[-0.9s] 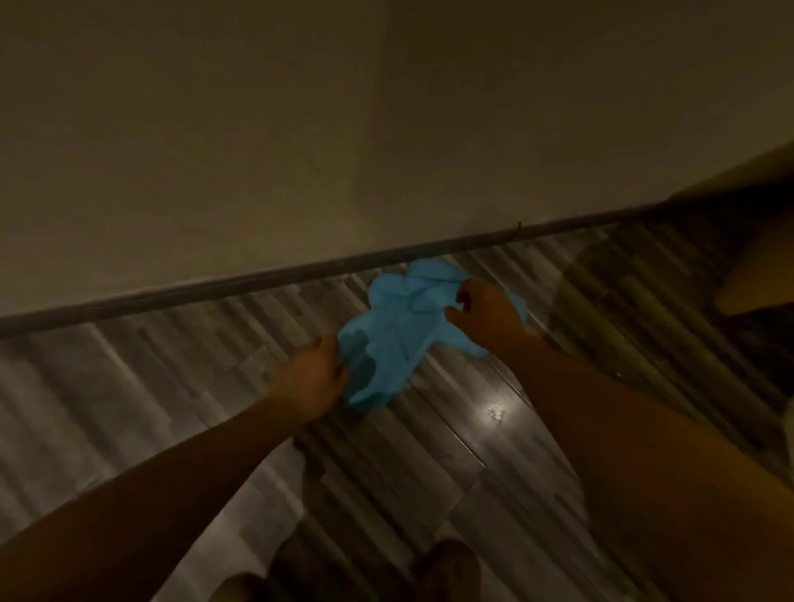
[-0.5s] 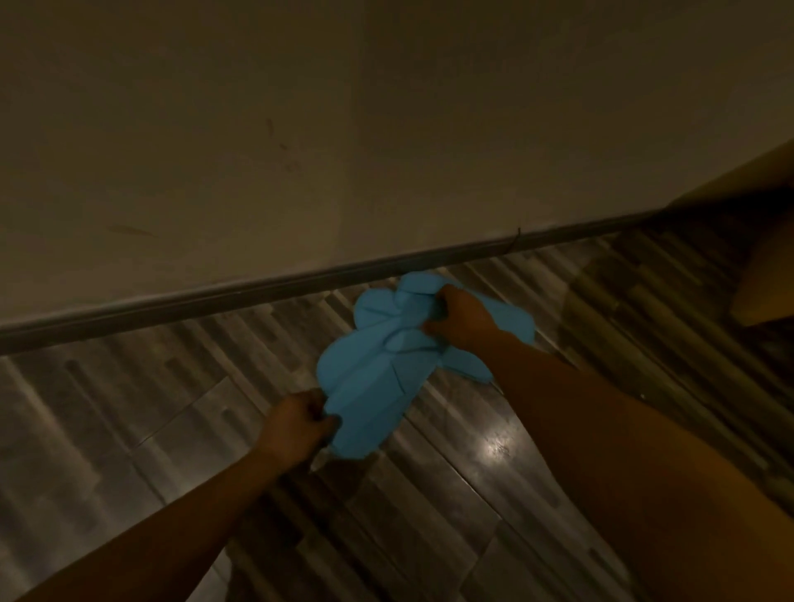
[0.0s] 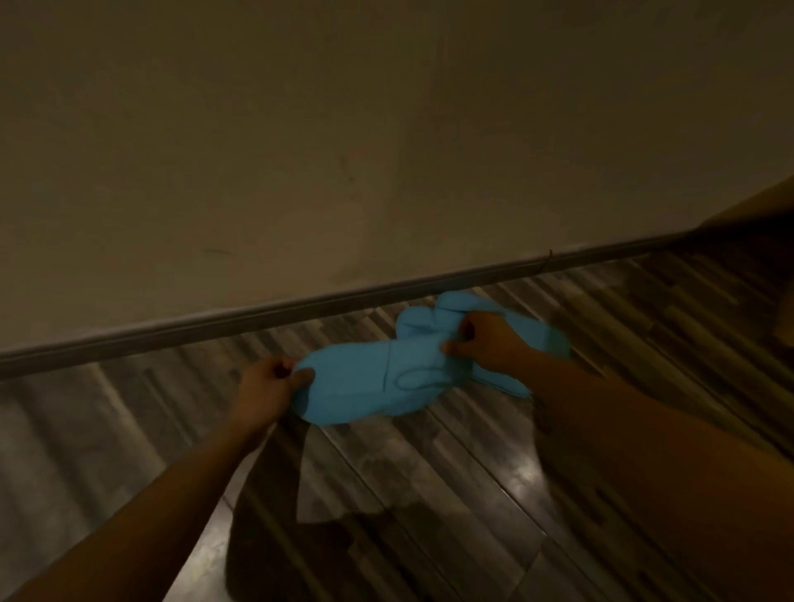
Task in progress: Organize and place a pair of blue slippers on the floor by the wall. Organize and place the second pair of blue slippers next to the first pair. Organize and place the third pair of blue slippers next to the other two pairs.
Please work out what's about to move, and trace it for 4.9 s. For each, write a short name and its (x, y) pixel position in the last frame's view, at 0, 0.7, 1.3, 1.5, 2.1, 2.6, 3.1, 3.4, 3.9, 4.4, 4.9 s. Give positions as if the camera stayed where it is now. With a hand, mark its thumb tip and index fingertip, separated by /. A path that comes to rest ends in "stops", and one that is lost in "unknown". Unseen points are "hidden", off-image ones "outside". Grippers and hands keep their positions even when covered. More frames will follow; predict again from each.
blue slipper: (378, 376) (262, 416) (263, 420) stops
blue slipper: (409, 401) (409, 401) (409, 401) (409, 401) (434, 361) (414, 367) (345, 390) (340, 398) (342, 401) (359, 395) (359, 395)
left hand: (311, 372)/(304, 376) (217, 353)/(213, 344) (222, 360)/(217, 346) (229, 357)/(216, 342) (373, 380)/(369, 393) (344, 368)/(337, 370) (306, 336)/(305, 310) (310, 351)/(303, 319) (312, 357)/(304, 328) (409, 321)/(393, 327) (404, 325)/(398, 318)
right hand: (436, 350)/(467, 342) (306, 470)/(320, 478) (286, 473)/(315, 483) (333, 444)/(370, 450) (495, 340)/(508, 331) (480, 363)/(498, 368) (390, 448)/(397, 461) (368, 466)/(383, 477) (405, 447)/(412, 469) (545, 366)/(548, 389) (521, 393)/(528, 403)

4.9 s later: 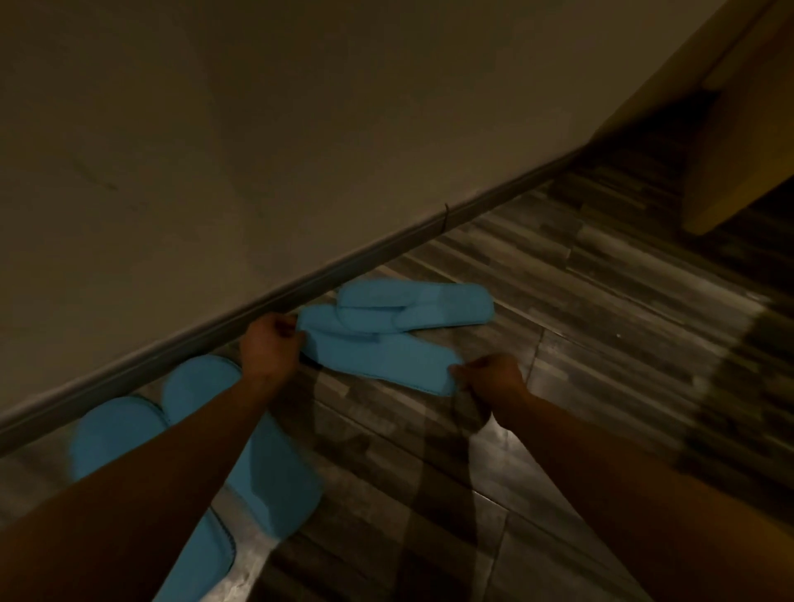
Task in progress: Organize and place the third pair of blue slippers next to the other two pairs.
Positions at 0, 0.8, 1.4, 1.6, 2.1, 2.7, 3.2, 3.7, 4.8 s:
blue slipper: (258, 453) (258, 453) (258, 453) (258, 453) (258, 453) (258, 453) (258, 453) (258, 453) (226, 458)
blue slipper with creased top: (377, 354) (360, 384) (373, 384) (373, 384) (373, 384) (376, 383) (362, 375) (363, 369) (334, 376)
blue slipper with creased top: (414, 305) (414, 305) (417, 309) (424, 305) (439, 338) (417, 340) (413, 343) (411, 343) (385, 358)
left hand: (302, 336)/(295, 329) (305, 331)/(299, 320) (363, 306)/(343, 314) (357, 299)/(350, 299) (400, 292)/(392, 270) (374, 346)/(337, 309) (398, 436)/(365, 355) (400, 426)/(366, 346) (186, 574)/(128, 474)
right hand: (450, 370)/(461, 377) (420, 427)/(432, 445) (475, 297)/(494, 302) (487, 306)/(504, 309) (476, 393)/(484, 405) (453, 379)/(452, 333) (445, 406)/(405, 331) (442, 405)/(404, 329) (277, 530)/(209, 436)

